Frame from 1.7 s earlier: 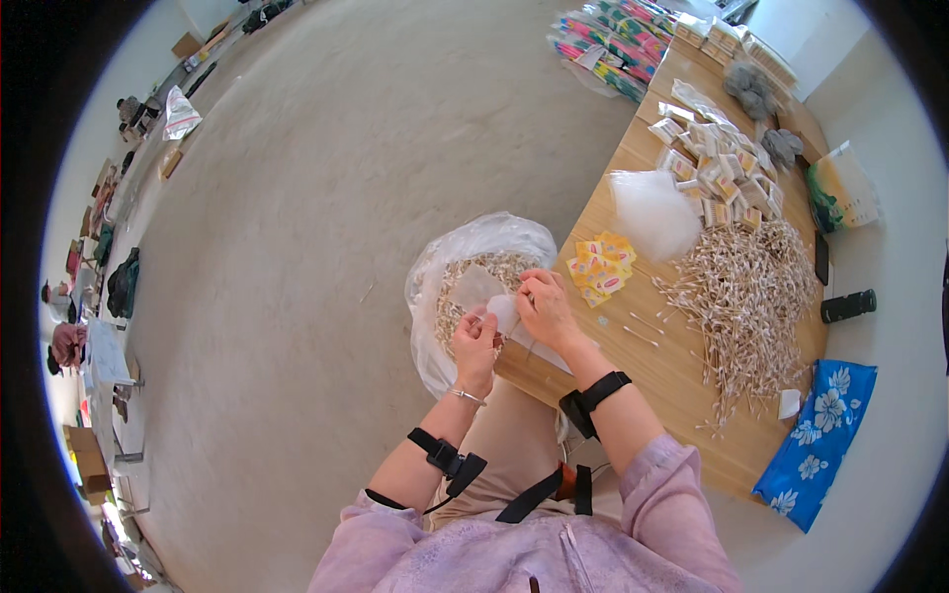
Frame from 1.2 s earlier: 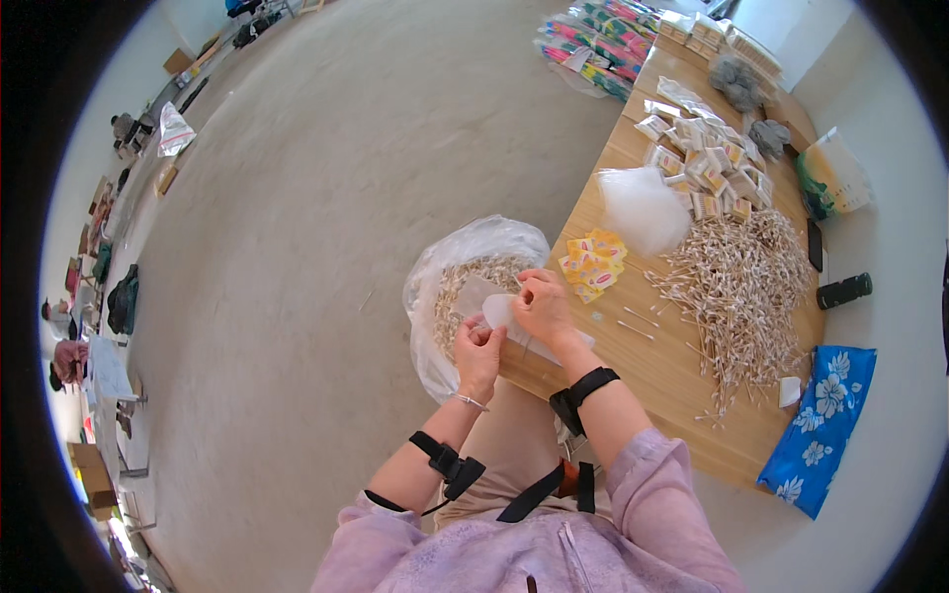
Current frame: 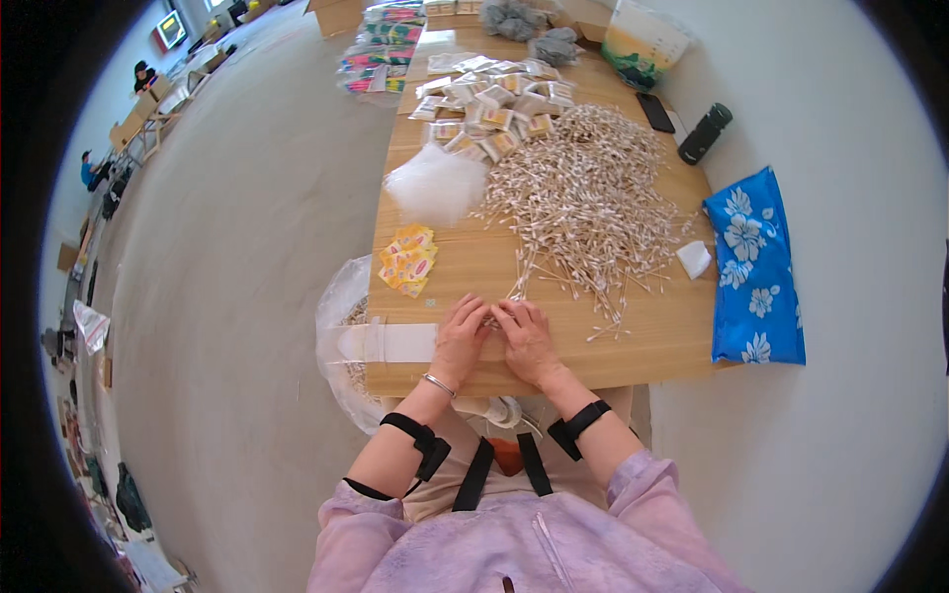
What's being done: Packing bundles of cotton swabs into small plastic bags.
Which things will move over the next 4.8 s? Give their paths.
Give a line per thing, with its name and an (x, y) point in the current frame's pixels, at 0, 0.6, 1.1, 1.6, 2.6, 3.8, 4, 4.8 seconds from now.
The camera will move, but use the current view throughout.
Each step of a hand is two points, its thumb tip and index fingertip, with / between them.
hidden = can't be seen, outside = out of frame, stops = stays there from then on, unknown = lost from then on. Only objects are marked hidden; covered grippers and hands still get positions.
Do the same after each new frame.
bundle of cotton swabs: (492, 317) (509, 330) (506, 334) (508, 324) (516, 324) (510, 325) (514, 337) (496, 330)
left hand: (486, 329)/(488, 308) (495, 334)/(495, 330) (498, 338)/(500, 333) (488, 328)/(492, 319) (499, 336)/(500, 326) (493, 331)/(496, 327) (497, 341)/(502, 337) (492, 334)/(490, 319)
right hand: (504, 332)/(498, 310) (533, 315)/(553, 296) (519, 304)/(517, 301) (527, 308)/(525, 305) (529, 332)/(530, 313) (535, 309)/(526, 294) (544, 298)/(545, 285) (515, 327)/(511, 319)

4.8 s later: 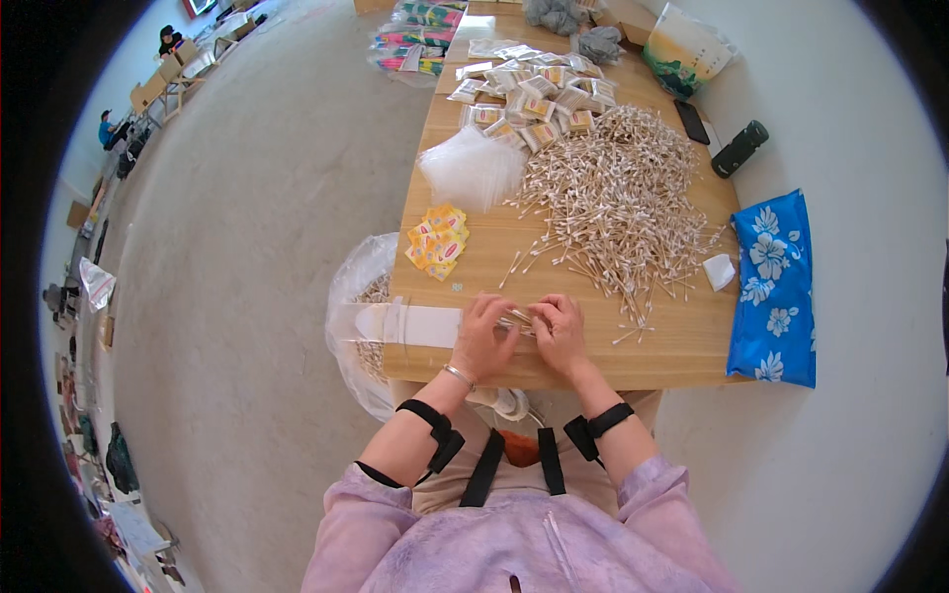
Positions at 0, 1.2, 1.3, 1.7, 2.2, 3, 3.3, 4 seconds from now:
bundle of cotton swabs: (517, 320) (507, 320) (507, 323) (497, 315) (527, 312) (499, 327) (498, 321) (509, 320)
left hand: (513, 324)/(513, 308) (509, 329)/(505, 297) (492, 313)/(486, 289) (483, 308)/(486, 288) (537, 346)/(529, 293) (462, 301)/(469, 285) (464, 302)/(474, 287) (473, 299)/(480, 281)
right hand: (536, 319)/(533, 310) (527, 311)/(536, 278) (522, 311)/(538, 276) (495, 347)/(509, 297) (559, 315)/(567, 281) (499, 352)/(512, 307) (492, 352)/(510, 303) (538, 304)/(544, 278)

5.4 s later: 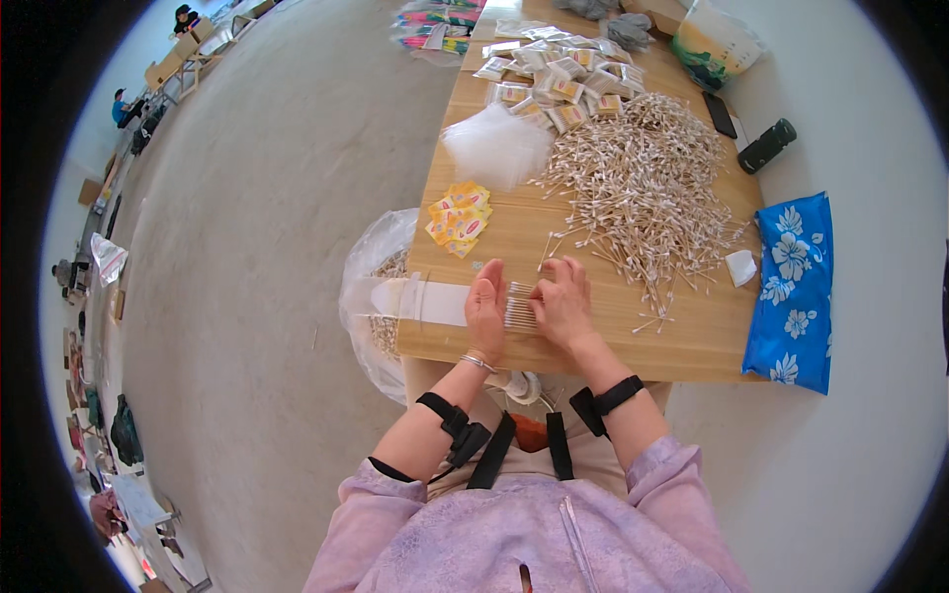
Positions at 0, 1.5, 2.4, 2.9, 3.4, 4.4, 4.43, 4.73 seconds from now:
left hand: (479, 277)/(492, 261) (422, 306)/(427, 319) (491, 282)/(490, 260) (497, 278)/(503, 262) (494, 279)/(502, 263) (488, 281)/(498, 266) stops
right hand: (535, 303)/(537, 299) (563, 293)/(557, 290) (539, 296)/(540, 291) (541, 295)/(541, 290) (536, 299)/(532, 294) (568, 292)/(569, 270) (571, 292)/(573, 269) (543, 300)/(548, 272)

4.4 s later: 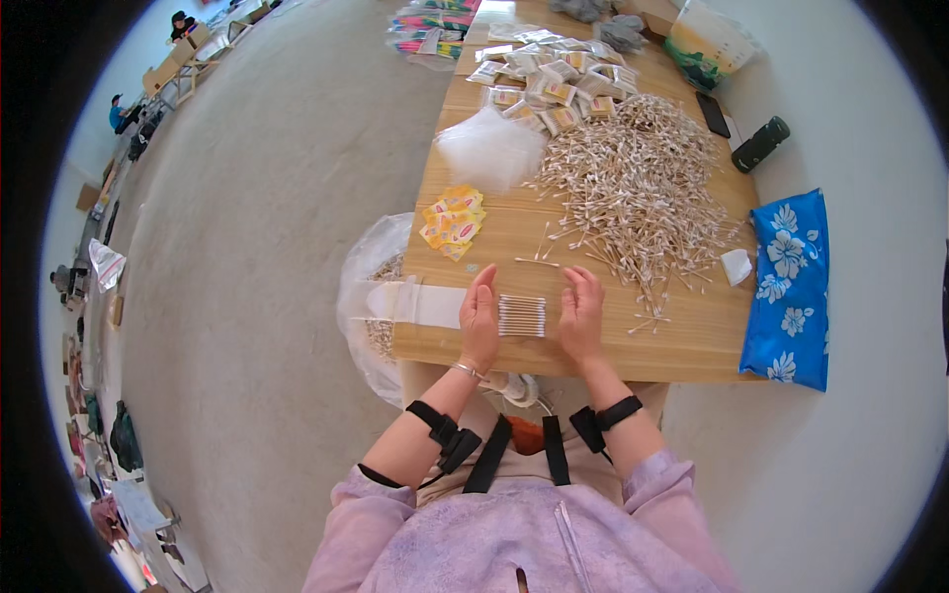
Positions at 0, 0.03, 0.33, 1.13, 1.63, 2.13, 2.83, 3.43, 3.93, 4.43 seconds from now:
left hand: (483, 284)/(492, 268) (482, 286)/(491, 270) (485, 289)/(496, 272) (478, 277)/(493, 262) (479, 279)/(497, 265) (475, 282)/(492, 265) (523, 365)/(515, 322) (528, 358)/(515, 313) (528, 343)/(513, 303) (528, 337)/(512, 297)
right hand: (562, 294)/(563, 271) (566, 294)/(568, 271) (537, 301)/(542, 273) (550, 299)/(564, 270) (529, 308)/(557, 272) (501, 345)/(534, 288) (505, 342)/(538, 285) (508, 344)/(537, 286) stops

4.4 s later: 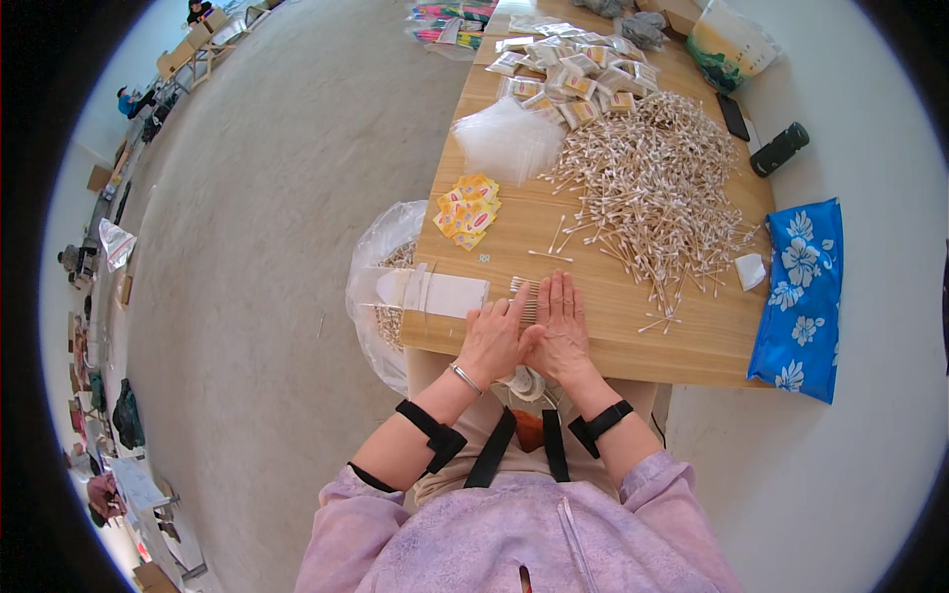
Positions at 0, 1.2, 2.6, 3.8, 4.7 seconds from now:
bundle of cotton swabs: (526, 299) (527, 303) (454, 296) (434, 295) (411, 288)
left hand: (539, 331)/(524, 290) (522, 320)/(521, 285) (430, 268)/(443, 255) (410, 313)/(414, 272) (401, 298)/(384, 255)
right hand: (523, 334)/(548, 280) (515, 338)/(544, 284) (444, 321)/(470, 277) (427, 326)/(453, 277) (400, 323)/(427, 271)

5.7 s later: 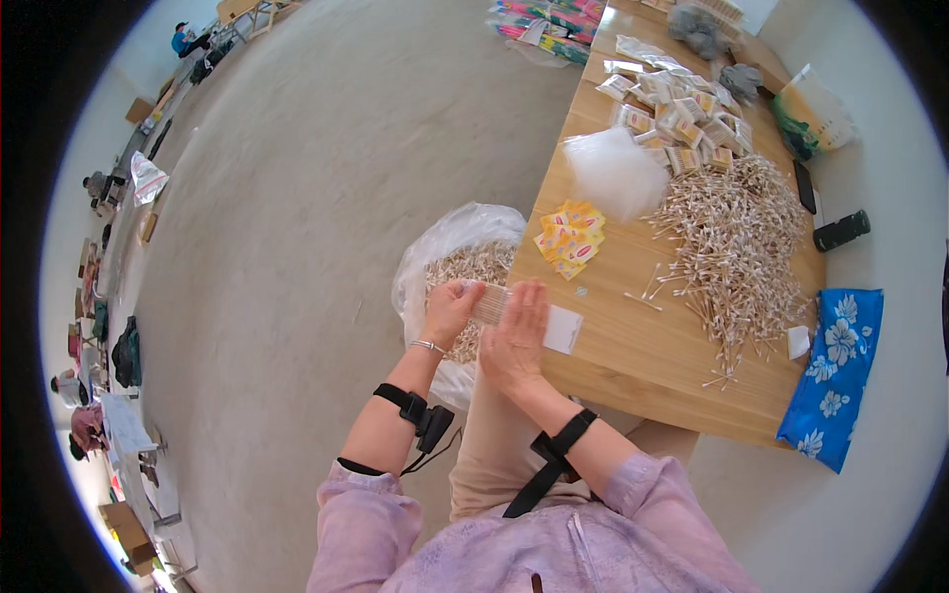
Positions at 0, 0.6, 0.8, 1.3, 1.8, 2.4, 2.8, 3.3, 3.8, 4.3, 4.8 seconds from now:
yellow paper label: hidden hidden hidden (586, 256) (531, 308) (520, 307) (517, 309) (499, 302) (497, 302) (485, 306) hidden
left hand: (480, 286)/(483, 294) (484, 281)/(486, 291) (483, 284)/(486, 292) (480, 285)/(484, 296) (484, 282)/(488, 291) (486, 283)/(490, 290) (486, 283)/(490, 290) (488, 281)/(491, 288) (486, 281)/(490, 290) (473, 284)/(477, 290) (510, 288)/(505, 264)
right hand: (487, 328)/(524, 285) (473, 359)/(515, 308) (480, 352)/(515, 307) (587, 253)/(603, 249) (538, 301)/(542, 299) (527, 304)/(532, 302) (524, 302)/(528, 301) (509, 295)/(515, 293) (509, 314)/(514, 311) (512, 311)/(516, 303) (630, 308)/(631, 305)

